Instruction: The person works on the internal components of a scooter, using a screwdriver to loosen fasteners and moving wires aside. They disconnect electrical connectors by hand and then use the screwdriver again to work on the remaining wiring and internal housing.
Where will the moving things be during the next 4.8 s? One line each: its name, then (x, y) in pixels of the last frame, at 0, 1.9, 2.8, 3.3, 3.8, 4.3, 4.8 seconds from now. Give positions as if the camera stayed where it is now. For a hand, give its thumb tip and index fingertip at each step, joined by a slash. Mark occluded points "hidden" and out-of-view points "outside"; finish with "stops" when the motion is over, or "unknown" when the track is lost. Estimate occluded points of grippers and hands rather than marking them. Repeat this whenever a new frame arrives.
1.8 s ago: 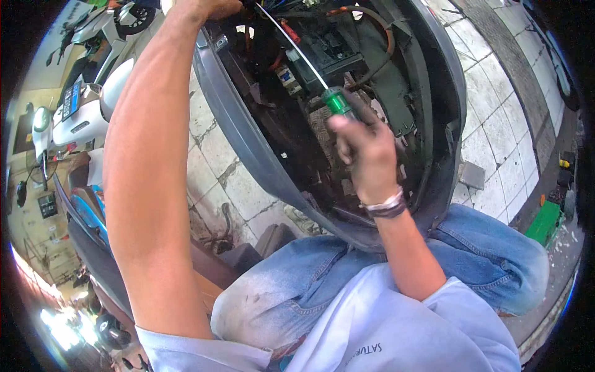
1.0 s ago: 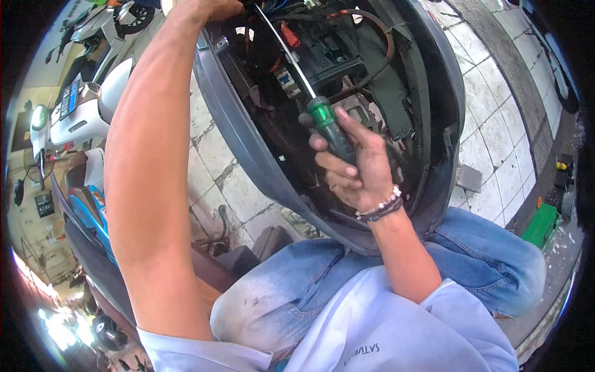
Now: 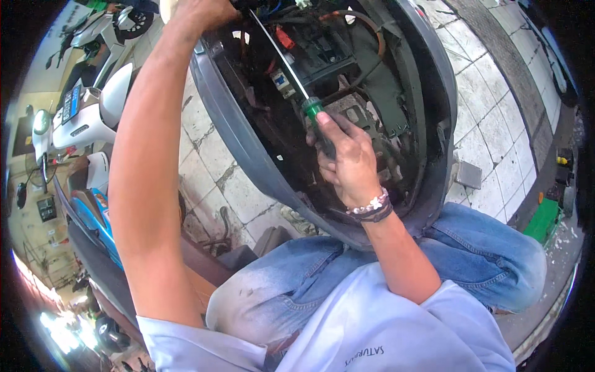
green-handled screwdriver: (307, 97) (299, 104) (311, 98) (309, 98) (301, 101) (313, 95) (332, 81)
left hand: (233, 13)/outside (231, 19)/(220, 12) stops
right hand: (322, 112)/(314, 120) (310, 123)/(306, 131) (343, 110)/(323, 127) (334, 113)/(315, 131) (332, 114)/(302, 135) (318, 111)/(339, 99) (367, 94)/(361, 91)

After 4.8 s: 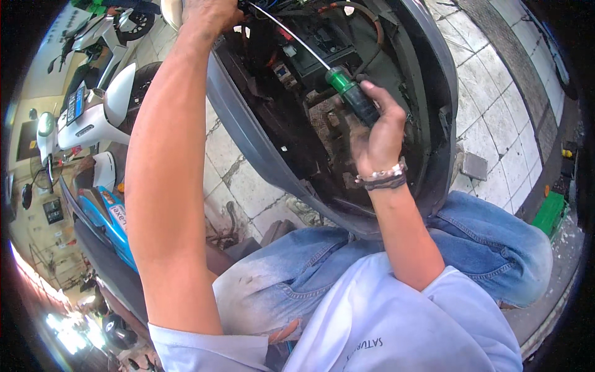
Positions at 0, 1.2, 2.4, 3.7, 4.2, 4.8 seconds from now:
green-handled screwdriver: (330, 70) (313, 87) (283, 99) (308, 86) stops
right hand: (364, 81)/(359, 78) (327, 101)/(327, 103) (299, 112)/(286, 125) (333, 90)/(309, 102) (331, 93)/(311, 101) (324, 96)/(307, 111)

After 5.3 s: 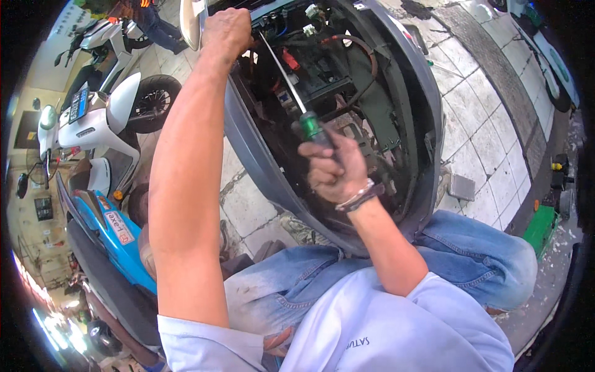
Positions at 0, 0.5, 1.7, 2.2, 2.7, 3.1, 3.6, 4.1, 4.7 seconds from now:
right hand: (320, 126)/(297, 130) (327, 121)/(308, 135) (322, 116)/(311, 122) (331, 113)/(304, 123) (326, 116)/(307, 120) (320, 119)/(319, 119) (316, 122)/(326, 115) (324, 116)/(305, 129) (324, 112)/(307, 126)

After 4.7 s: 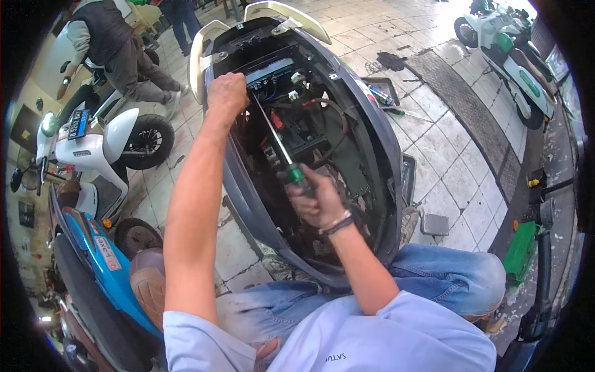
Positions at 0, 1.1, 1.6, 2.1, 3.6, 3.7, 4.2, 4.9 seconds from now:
green-handled screwdriver: (290, 164) (292, 161) (294, 165) (296, 159) (291, 162) (290, 159) (289, 151) (294, 155)
left hand: (241, 96)/(237, 91) (278, 125)/(278, 123) (276, 131)/(281, 121) (278, 125)/(282, 117) (278, 134)/(275, 117) (284, 135)/(281, 119) (284, 134)/(280, 118) (315, 159)/(306, 159)
right hand: (302, 166)/(288, 178) (309, 164)/(298, 173) (311, 184)/(314, 185) (321, 175)/(302, 193) (292, 167)/(297, 166) (292, 169)/(298, 169) (298, 163)/(294, 184) (302, 173)/(299, 175)

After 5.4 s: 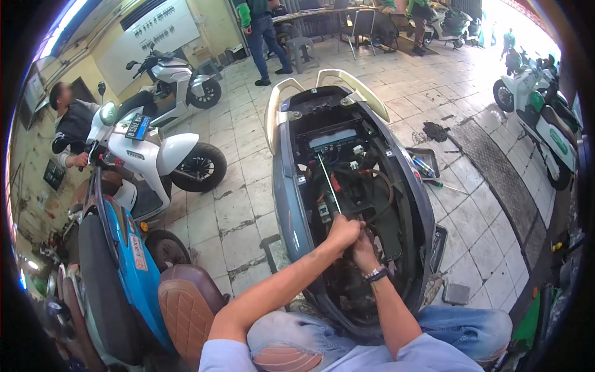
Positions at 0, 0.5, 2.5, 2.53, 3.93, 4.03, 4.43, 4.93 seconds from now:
green-handled screwdriver: (340, 214) (382, 186) (366, 165) (366, 165) (359, 157) (358, 157) (359, 158) (371, 185)
white wire connector: (354, 165) hidden (356, 149) (355, 149) (345, 149) (344, 149) (345, 150) (370, 178)
left hand: (360, 220)/(352, 217) (349, 161)/(349, 163) (361, 144)/(345, 136) (357, 149)/(342, 140) (335, 151)/(326, 141) (334, 151)/(323, 141) (336, 152)/(326, 144) (323, 156)/(312, 141)
right hand: (352, 227)/(344, 231) (370, 204)/(368, 200) (354, 158)/(353, 163) (353, 157)/(351, 163) (342, 150)/(345, 154) (342, 151)/(345, 154) (343, 152)/(346, 153) (358, 185)/(364, 178)

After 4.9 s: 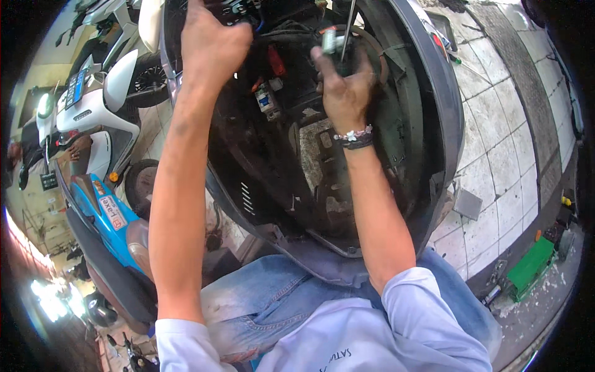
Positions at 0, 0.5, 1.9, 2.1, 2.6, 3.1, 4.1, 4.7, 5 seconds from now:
green-handled screwdriver: (344, 51) (350, 56) (354, 54) (351, 61) (341, 69) (338, 69) (249, 135) (232, 184) (257, 148)
white wire connector: (329, 40) (345, 42) (335, 50) stops
small black plastic part: hidden (227, 23) (264, 50) (257, 48) (243, 44) (240, 44) hidden (382, 153) (378, 150)
left hand: (241, 18)/(219, 3) (245, 23)/(221, 19) (279, 50)/(269, 40) (293, 56)/(284, 45) (263, 26)/(251, 30) (257, 27)/(254, 36) (366, 125)/(351, 111) (389, 160)/(382, 149) (379, 157)/(369, 148)
right hand: (316, 53)/(329, 39) (331, 50)/(345, 42) (324, 54)/(346, 45) (324, 66)/(348, 53) (327, 69)/(343, 62) (321, 73)/(332, 74) (267, 144)/(284, 135) (254, 200)/(265, 185) (275, 171)/(289, 163)

